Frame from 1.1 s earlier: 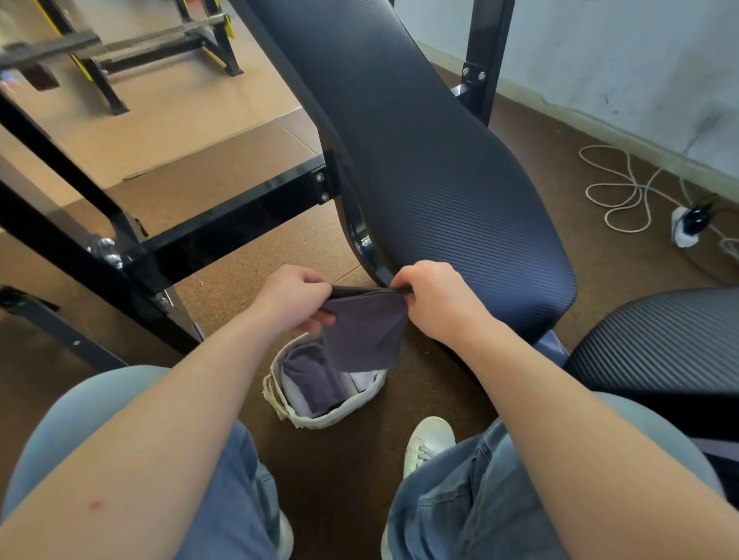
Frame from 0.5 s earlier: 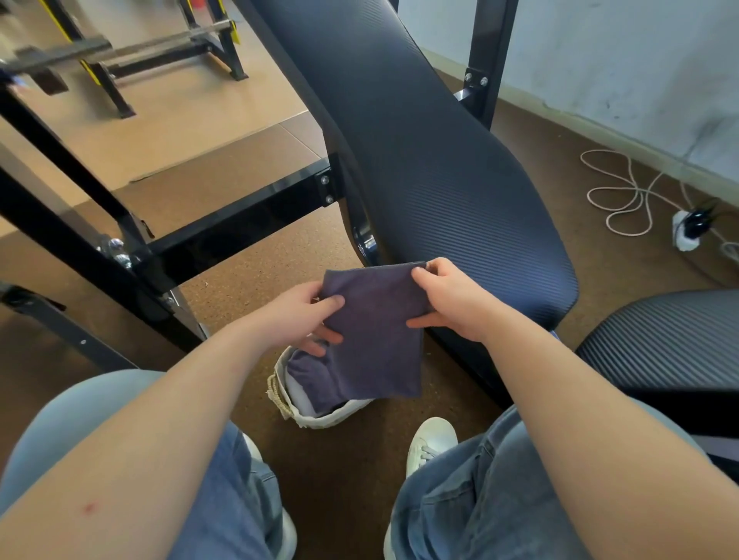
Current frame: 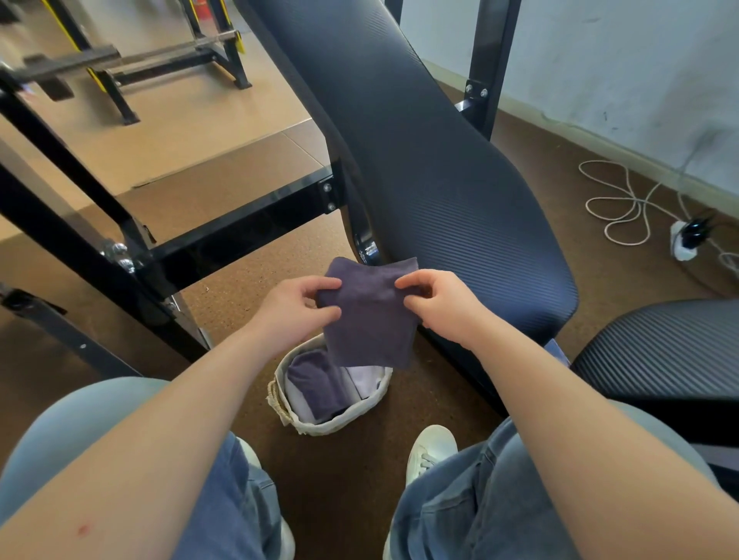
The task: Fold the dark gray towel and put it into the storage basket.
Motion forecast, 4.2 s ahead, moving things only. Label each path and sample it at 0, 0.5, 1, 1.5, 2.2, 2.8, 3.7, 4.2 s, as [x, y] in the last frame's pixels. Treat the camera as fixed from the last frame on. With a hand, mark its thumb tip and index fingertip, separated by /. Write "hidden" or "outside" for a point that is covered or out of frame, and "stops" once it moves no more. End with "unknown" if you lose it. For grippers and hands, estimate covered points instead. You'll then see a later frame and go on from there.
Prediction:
dark gray towel: [371, 313] [365, 313] [364, 322] [375, 305] [363, 294] [365, 287] [359, 286] [349, 301]
left hand: [338, 307]/[342, 280] [333, 295]/[326, 289] [322, 273]/[310, 252] [345, 304]/[341, 264] [329, 297]/[340, 265] [337, 290]/[333, 258] [328, 283]/[321, 262] [315, 303]/[297, 266]
right hand: [407, 295]/[393, 279] [403, 288]/[397, 279] [404, 275]/[409, 262] [395, 302]/[394, 259] [401, 286]/[387, 254] [390, 303]/[389, 262] [387, 282]/[381, 267] [388, 307]/[387, 264]

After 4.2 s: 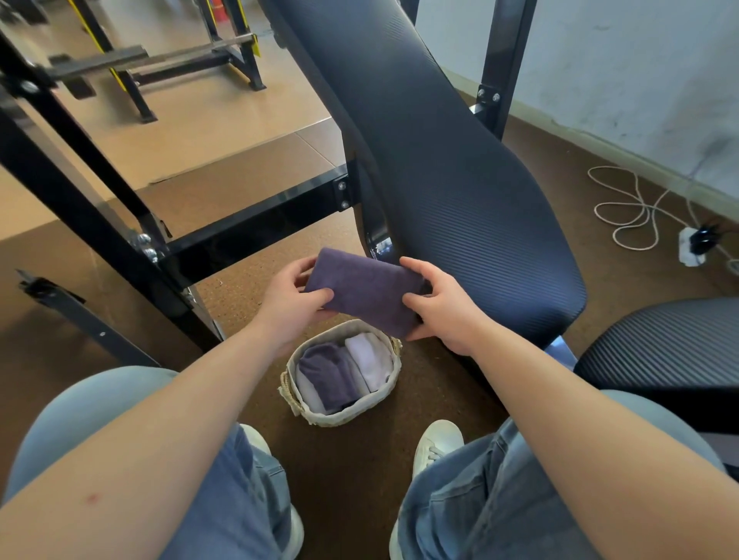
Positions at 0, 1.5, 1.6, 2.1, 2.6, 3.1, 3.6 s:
dark gray towel: [366, 291] [354, 345] [356, 344] [370, 334] [350, 354] stops
left hand: [334, 292]/[317, 256] [348, 325]/[337, 314] [346, 329]/[330, 322] [339, 356]/[336, 348] [333, 369]/[329, 349] [339, 384]/[327, 353] [340, 365]/[316, 349]
right hand: [404, 298]/[403, 257] [360, 341]/[356, 318] [363, 339]/[361, 313] [375, 333]/[379, 311] [354, 352]/[352, 333] [352, 366]/[342, 340] [358, 373]/[342, 342]

